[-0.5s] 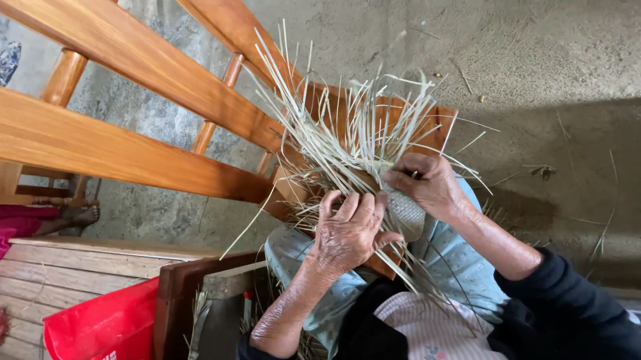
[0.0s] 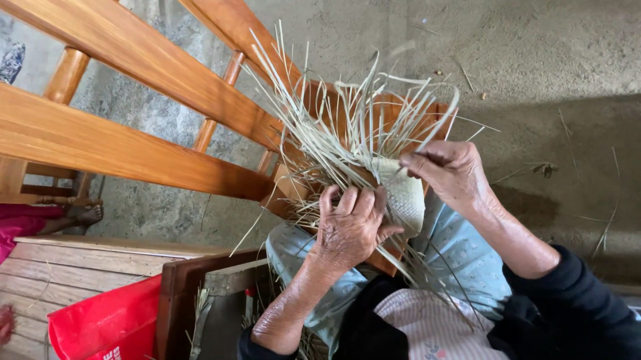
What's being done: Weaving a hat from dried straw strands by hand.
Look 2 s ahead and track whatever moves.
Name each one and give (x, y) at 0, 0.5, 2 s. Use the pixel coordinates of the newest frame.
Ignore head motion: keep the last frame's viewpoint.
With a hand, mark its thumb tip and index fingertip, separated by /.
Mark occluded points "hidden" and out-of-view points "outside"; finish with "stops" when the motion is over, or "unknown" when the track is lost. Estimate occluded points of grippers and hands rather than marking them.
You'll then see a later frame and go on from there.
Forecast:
partly woven straw hat: (386, 192) (384, 192) (369, 197)
left hand: (401, 226)/(382, 192) (385, 191)/(373, 192) (347, 208)/(338, 216)
right hand: (398, 165)/(400, 175) (408, 207)/(396, 158) (386, 183)/(391, 165)

